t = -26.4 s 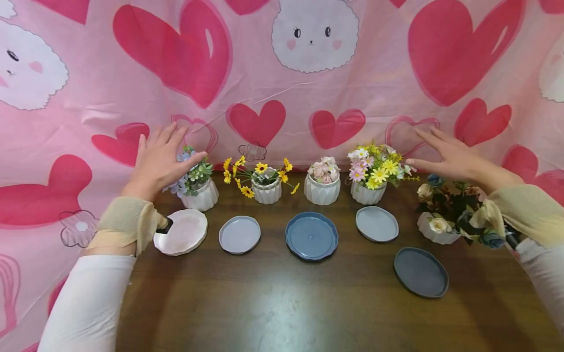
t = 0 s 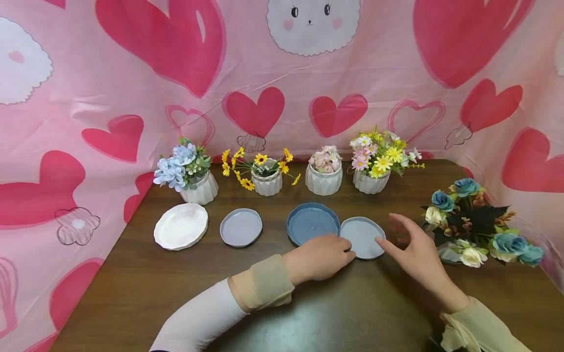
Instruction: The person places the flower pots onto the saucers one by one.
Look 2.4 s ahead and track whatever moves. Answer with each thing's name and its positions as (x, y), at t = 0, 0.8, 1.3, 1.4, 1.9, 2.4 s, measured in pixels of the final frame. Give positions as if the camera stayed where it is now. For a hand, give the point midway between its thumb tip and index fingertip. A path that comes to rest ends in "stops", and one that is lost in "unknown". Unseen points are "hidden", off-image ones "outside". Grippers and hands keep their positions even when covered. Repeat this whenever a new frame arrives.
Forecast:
light blue-gray saucer: (362, 238) (356, 261) (348, 269) (347, 271) stops
left hand: (349, 261) (334, 282) (324, 290) (323, 291) stops
right hand: (385, 228) (382, 181) (378, 172) (377, 171) (375, 165) (376, 165)

